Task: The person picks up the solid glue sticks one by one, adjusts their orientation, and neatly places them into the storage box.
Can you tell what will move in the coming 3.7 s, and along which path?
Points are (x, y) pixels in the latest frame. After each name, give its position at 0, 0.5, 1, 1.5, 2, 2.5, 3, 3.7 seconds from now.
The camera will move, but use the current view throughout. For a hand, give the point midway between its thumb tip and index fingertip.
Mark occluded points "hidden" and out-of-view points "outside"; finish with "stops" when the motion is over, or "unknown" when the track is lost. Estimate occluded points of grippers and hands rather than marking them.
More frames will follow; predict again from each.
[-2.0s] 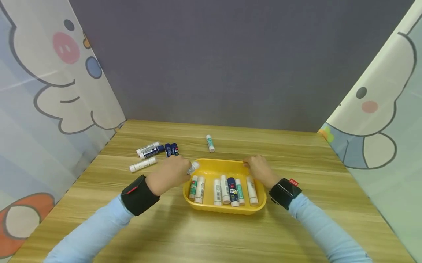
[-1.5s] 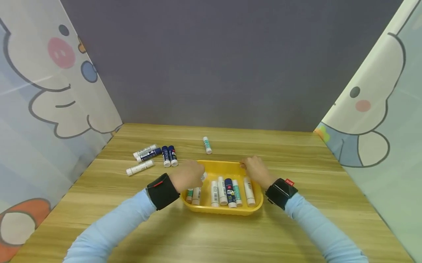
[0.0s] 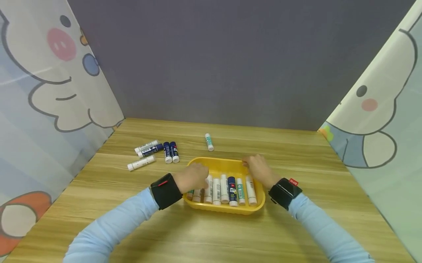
left hand: (204, 187) (195, 169) (156, 153) (143, 159) (143, 163) (144, 166) (146, 166) (152, 162)

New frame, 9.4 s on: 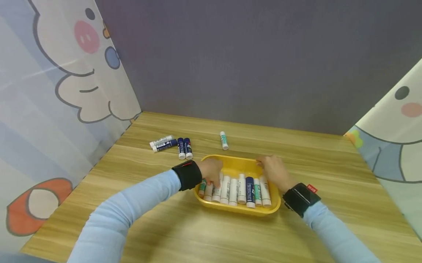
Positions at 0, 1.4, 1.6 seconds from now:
left hand: (220, 182) (223, 174) (221, 166)

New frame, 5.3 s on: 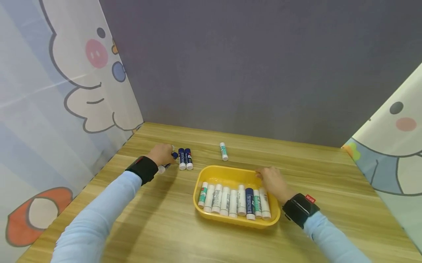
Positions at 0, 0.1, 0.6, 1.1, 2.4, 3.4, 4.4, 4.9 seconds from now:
navy glue stick with white base: (168, 162) (172, 163) (191, 171) (202, 180) (204, 196) stops
left hand: (169, 163) (173, 164) (193, 173) (205, 182) (211, 188) (208, 176) (162, 148) (165, 153)

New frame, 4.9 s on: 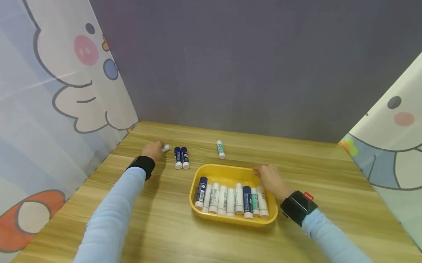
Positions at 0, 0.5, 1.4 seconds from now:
white glue stick: (164, 149) (167, 149) (162, 157)

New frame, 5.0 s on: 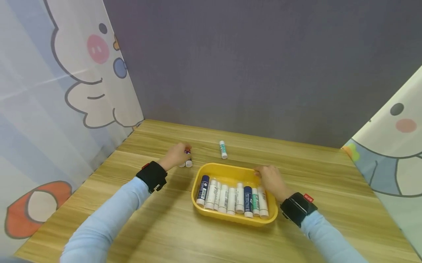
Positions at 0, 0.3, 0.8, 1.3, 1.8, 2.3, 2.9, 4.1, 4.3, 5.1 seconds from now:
navy glue stick with white base: (182, 164) (182, 164) (182, 164) (179, 155) (178, 153) (177, 148) (178, 148) (196, 153) (202, 158) (219, 179)
left hand: (188, 152) (179, 147) (177, 150) (177, 154) (177, 154) (172, 152) (171, 153) (195, 162) (201, 167) (221, 188)

